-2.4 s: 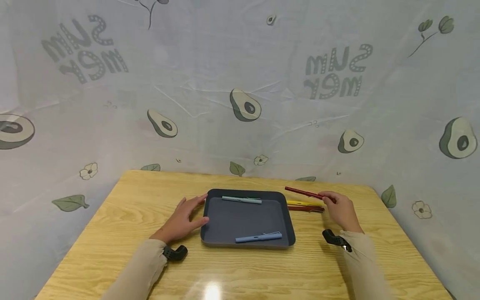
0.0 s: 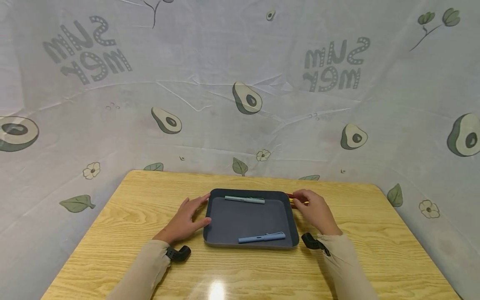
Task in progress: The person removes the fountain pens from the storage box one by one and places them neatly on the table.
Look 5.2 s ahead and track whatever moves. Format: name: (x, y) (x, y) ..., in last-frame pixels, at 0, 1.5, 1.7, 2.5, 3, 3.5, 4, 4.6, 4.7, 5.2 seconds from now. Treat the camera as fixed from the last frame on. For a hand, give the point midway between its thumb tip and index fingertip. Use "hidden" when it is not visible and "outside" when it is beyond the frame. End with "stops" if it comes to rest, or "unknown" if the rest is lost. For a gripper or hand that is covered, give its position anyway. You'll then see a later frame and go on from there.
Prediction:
blue fountain pen: (263, 238) (263, 238) (263, 238) (263, 238) (263, 238) (265, 236) (264, 224) (264, 215) stops
right hand: (298, 197) (292, 199) (292, 200) (278, 210) (280, 228) (281, 239) (281, 230) (280, 219) (282, 218) (282, 215)

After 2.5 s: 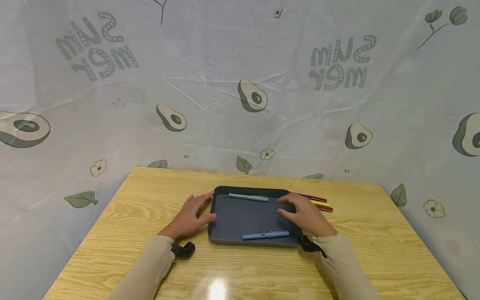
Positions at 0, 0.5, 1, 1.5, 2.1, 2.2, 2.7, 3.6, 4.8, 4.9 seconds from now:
blue fountain pen: (266, 235) (266, 235) (265, 235) (265, 224) (266, 214) stops
right hand: (282, 208) (284, 226) (285, 237) (285, 228) (284, 217) (286, 216) (285, 213) stops

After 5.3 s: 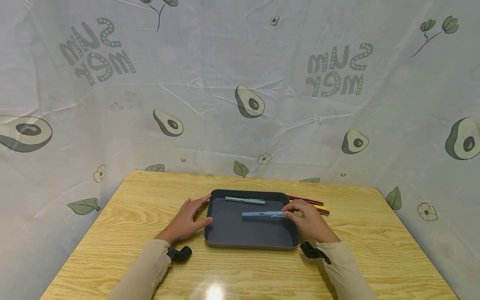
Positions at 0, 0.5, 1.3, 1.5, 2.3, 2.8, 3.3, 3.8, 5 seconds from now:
blue fountain pen: (265, 214) (267, 212) (271, 212) (271, 211) (281, 204) (297, 195) (305, 194) (304, 195) (294, 189)
right hand: (287, 214) (289, 212) (292, 211) (293, 210) (302, 204) (319, 197) (324, 196) (322, 199) (312, 196)

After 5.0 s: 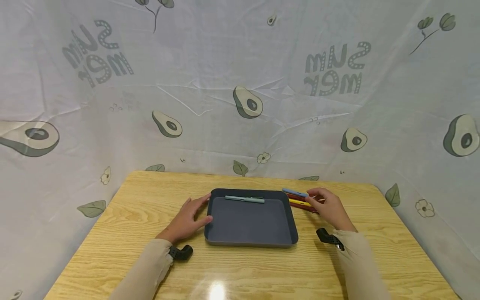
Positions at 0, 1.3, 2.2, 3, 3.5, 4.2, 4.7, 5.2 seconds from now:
pale green fountain pen: (245, 198) (245, 198) (245, 198) (245, 198) (245, 198) (244, 200) (247, 207) (249, 210)
right hand: (311, 194) (301, 195) (294, 197) (286, 198) (266, 200) (262, 204) (265, 211) (267, 214)

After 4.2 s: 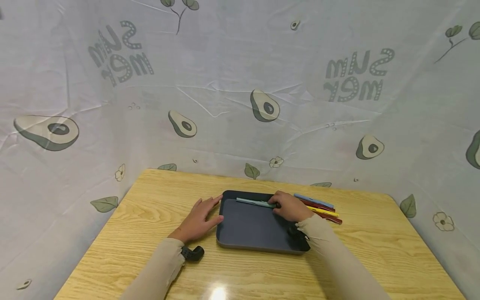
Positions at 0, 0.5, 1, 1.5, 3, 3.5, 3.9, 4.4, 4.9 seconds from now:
pale green fountain pen: (256, 203) (259, 210) (261, 213) (265, 218) (278, 208) (281, 207) (283, 207) (288, 205) (292, 203)
right hand: (274, 208) (278, 215) (280, 218) (283, 218) (300, 210) (303, 210) (304, 210) (309, 208) (312, 207)

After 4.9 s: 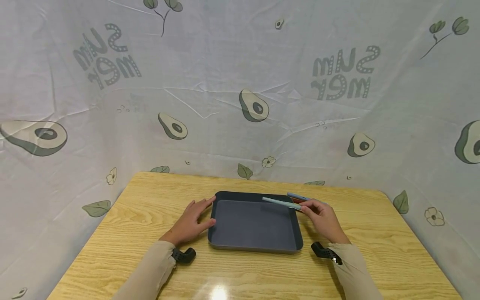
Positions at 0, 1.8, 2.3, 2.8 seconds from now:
pale green fountain pen: (283, 203) (310, 207) (313, 212) hidden
right hand: (304, 207) (333, 211) (330, 216) unknown

